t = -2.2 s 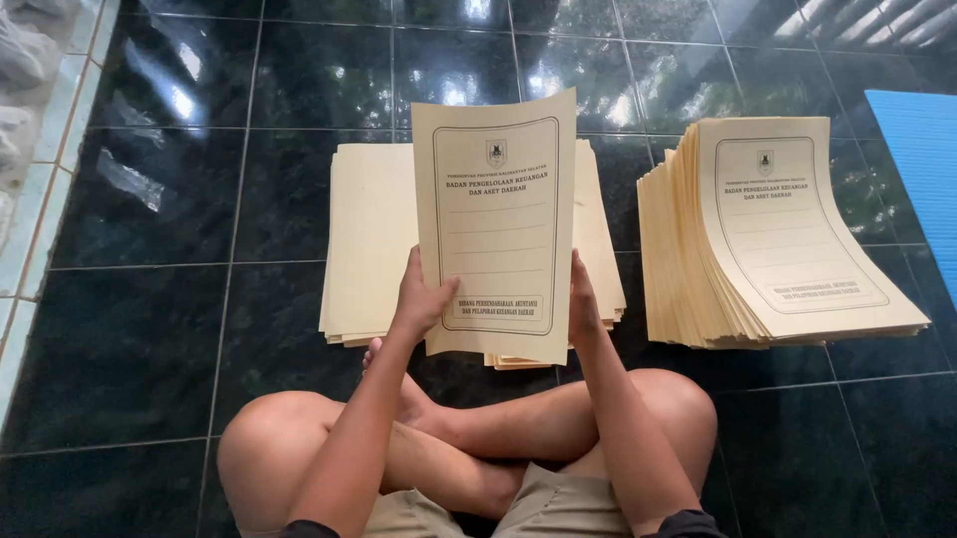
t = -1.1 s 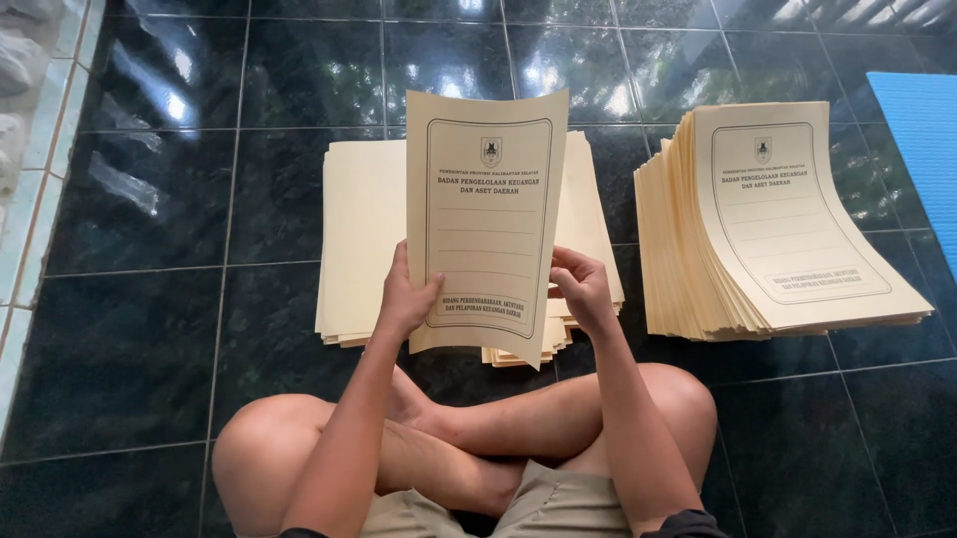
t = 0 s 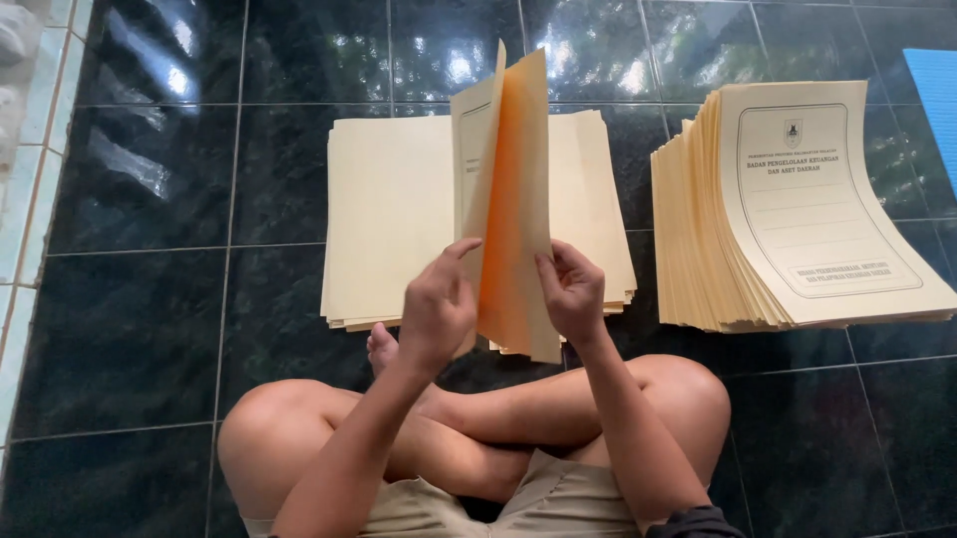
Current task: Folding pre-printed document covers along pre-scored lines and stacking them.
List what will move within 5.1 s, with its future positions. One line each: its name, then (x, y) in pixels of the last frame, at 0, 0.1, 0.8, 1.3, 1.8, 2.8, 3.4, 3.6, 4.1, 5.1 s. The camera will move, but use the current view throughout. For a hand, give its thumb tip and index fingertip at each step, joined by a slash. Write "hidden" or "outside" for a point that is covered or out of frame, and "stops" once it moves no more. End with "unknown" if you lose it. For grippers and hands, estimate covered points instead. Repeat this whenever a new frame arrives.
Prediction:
cream printed document cover: (493, 209) (488, 209) (438, 237) (392, 236) (397, 239) (395, 248) (391, 242) (395, 241) (401, 228) (397, 232)
left hand: (456, 283)/(480, 238) (433, 277)/(468, 237) (332, 240)/(331, 212) (531, 324)/(530, 275) (522, 350)/(523, 304) (525, 350)/(524, 300) (524, 356)/(523, 295) (509, 325)/(503, 296) (470, 295)/(458, 309) (463, 344)/(486, 286)
right hand: (540, 257)/(530, 249) (552, 250)/(542, 243) (537, 248)/(570, 228) (538, 241)/(536, 236) (532, 274)/(529, 249) (538, 195)/(525, 169) (538, 267)/(523, 247) (542, 292)/(526, 274) (517, 308)/(529, 304) (505, 302)/(531, 276)

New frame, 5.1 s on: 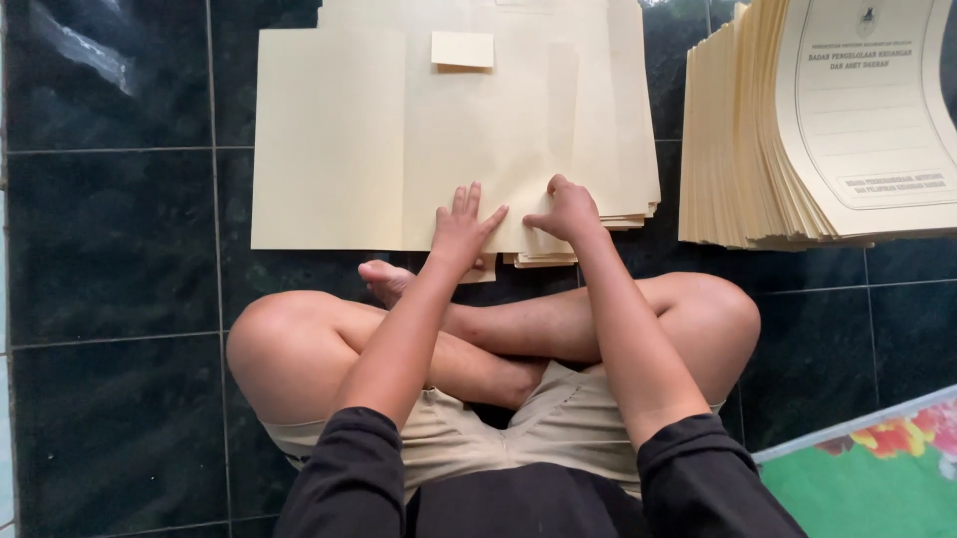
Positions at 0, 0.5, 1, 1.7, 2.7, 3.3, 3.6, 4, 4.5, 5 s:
cream printed document cover: (408, 142) (408, 142) (405, 145) (402, 143) (409, 137) (411, 145) (419, 143) (485, 103) stops
left hand: (479, 266)/(505, 206) (519, 237)/(501, 197) (492, 199)/(468, 128) (485, 181)/(455, 114) (485, 173)/(454, 105) (491, 214)/(481, 145) (491, 248)/(484, 185) (488, 251)/(485, 180) (491, 233)/(490, 177) (499, 221)/(488, 183)
right hand: (524, 223)/(553, 196) (527, 212)/(541, 186) (484, 127)/(476, 102) (465, 83)/(474, 56) (469, 66)/(487, 45) (545, 175)/(567, 138) (569, 181)/(581, 162) (629, 148)/(640, 131) (640, 143)/(653, 116) (632, 154)/(656, 123)

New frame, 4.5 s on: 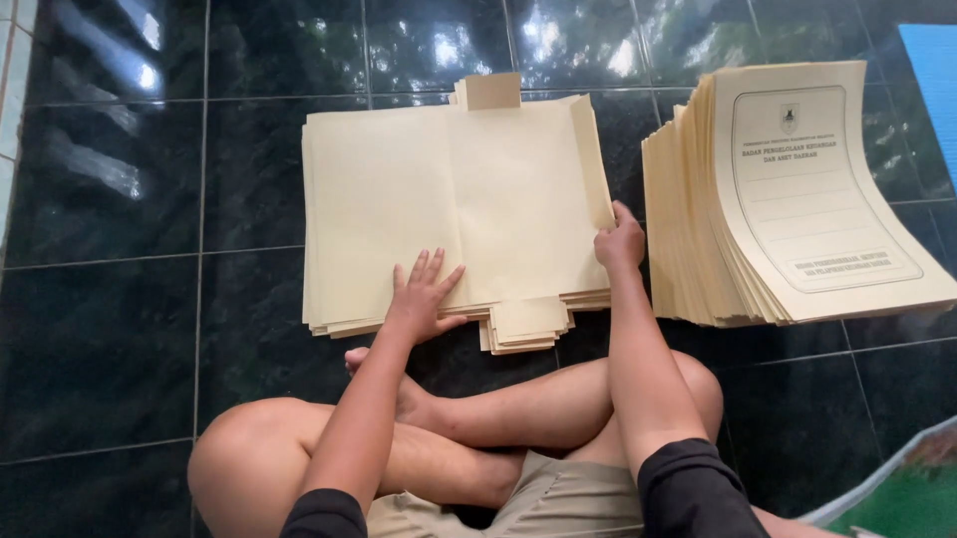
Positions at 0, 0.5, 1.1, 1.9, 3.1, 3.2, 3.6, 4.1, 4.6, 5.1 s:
cream printed document cover: (455, 206) (462, 211) (262, 244) stops
cream printed document cover: (812, 187) (812, 187) (812, 187) (811, 180) (525, 190) (484, 196) (493, 184) (475, 216) (494, 222) (484, 226)
left hand: (466, 322)/(463, 268) (473, 311)/(462, 273) (468, 309)/(461, 271) (703, 265)/(699, 237) (466, 280)/(460, 247) (430, 284)/(426, 250) (435, 271)/(367, 221) (510, 294)/(466, 242) (447, 289)/(459, 246) (391, 259)/(371, 218)
right hand: (605, 229)/(614, 205) (599, 240)/(618, 211) (568, 229)/(598, 219) (764, 291)/(802, 270) (601, 249)/(612, 239) (589, 227)/(600, 213) (557, 231)/(549, 229) (508, 261)/(478, 280) (487, 290)/(528, 255) (554, 244)/(564, 223)

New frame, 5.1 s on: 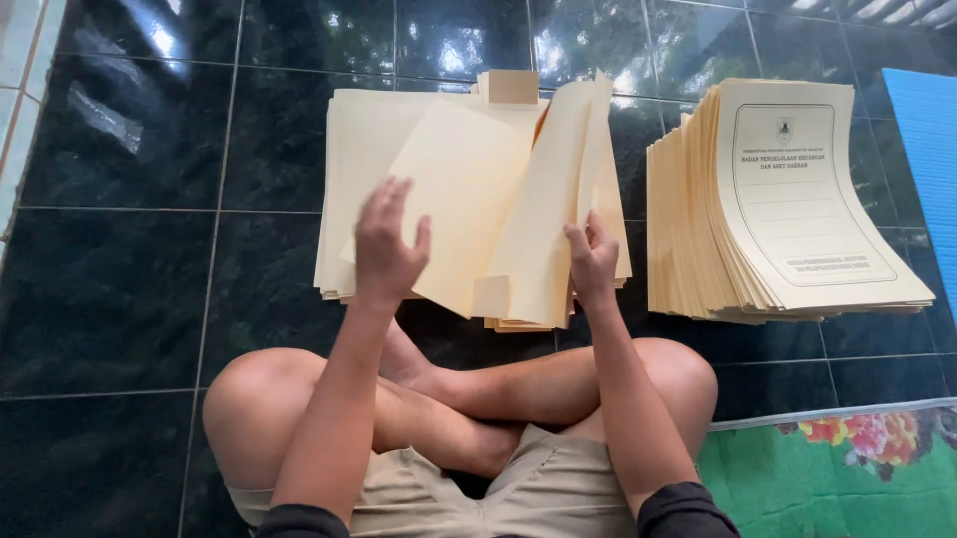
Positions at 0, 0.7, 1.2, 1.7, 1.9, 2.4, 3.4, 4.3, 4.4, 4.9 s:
cream printed document cover: (501, 209) (487, 206) (487, 206) (476, 199) (492, 199) (508, 197) (481, 195) (453, 199) (450, 194) (447, 212)
left hand: (425, 221)/(411, 181) (545, 309)/(518, 231) (527, 321)/(542, 265) (546, 297)/(517, 223) (553, 323)/(532, 233) (526, 312)/(528, 241) (525, 299)/(543, 253) (489, 288)/(472, 255) (488, 294)/(481, 256) (487, 304)/(478, 256)
right hand: (569, 223)/(578, 207) (551, 231)/(555, 205) (552, 217)/(545, 216) (551, 229)/(560, 208) (559, 236)/(552, 219) (598, 227)/(582, 214) (585, 223)/(585, 220) (578, 253)/(602, 219) (572, 254)/(578, 213) (495, 181)/(502, 161)

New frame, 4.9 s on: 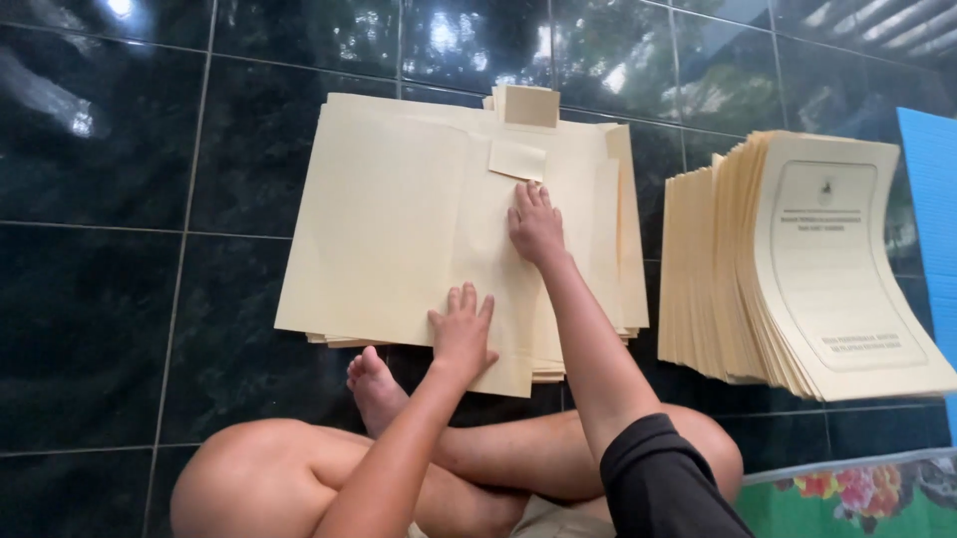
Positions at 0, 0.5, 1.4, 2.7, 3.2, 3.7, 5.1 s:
cream printed document cover: (455, 239) (447, 237) (448, 234) (455, 234) (457, 230) (484, 230) (498, 241)
left hand: (494, 354)/(488, 298) (494, 346)/(485, 300) (493, 345)/(485, 298) (492, 342)/(485, 295) (495, 343)/(487, 299) (455, 346)/(482, 297) (542, 338)/(540, 304)
right hand: (512, 212)/(520, 188) (487, 166)/(514, 140) (478, 166)/(490, 140) (489, 188)/(540, 153) (571, 291)/(598, 268) (633, 289)/(641, 272) (734, 298)/(750, 287)

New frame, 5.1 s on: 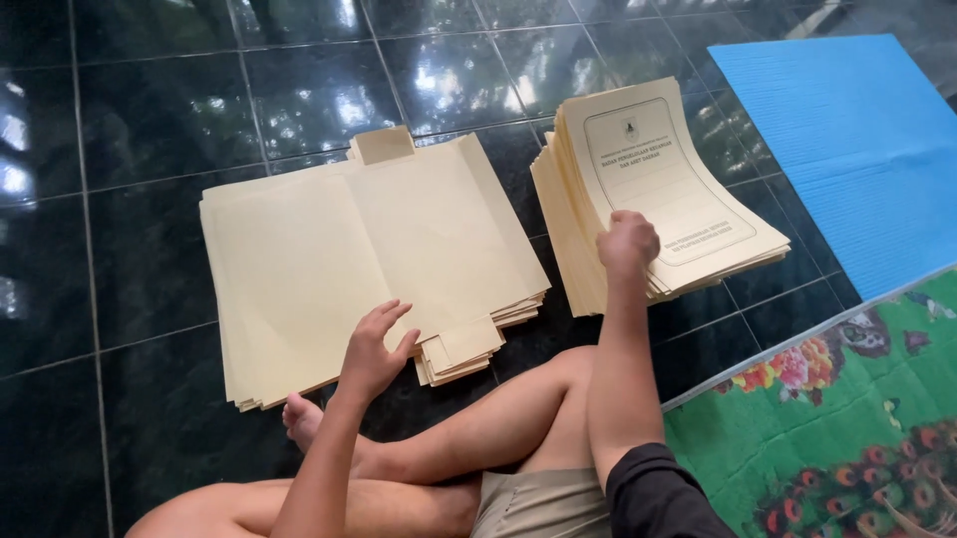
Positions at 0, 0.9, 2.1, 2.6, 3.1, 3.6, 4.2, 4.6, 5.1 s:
cream printed document cover: (661, 182) (642, 192) (355, 263) (379, 276) (369, 272) (347, 278) (336, 284) (332, 307) (325, 309)
left hand: (417, 330)/(409, 302) (396, 309)/(392, 291) (289, 292)/(256, 273) (362, 297)/(292, 274) (317, 292)/(350, 274) (288, 334)/(244, 262) (279, 330)/(212, 267) (451, 356)/(402, 287) (446, 344)/(375, 282)
right hand: (601, 237)/(611, 223) (594, 244)/(590, 223) (468, 232)/(449, 239) (460, 251)/(434, 252) (433, 260)/(418, 261) (444, 246)/(437, 236) (428, 247)/(427, 254) (437, 248)/(430, 247) (416, 252)/(411, 245)

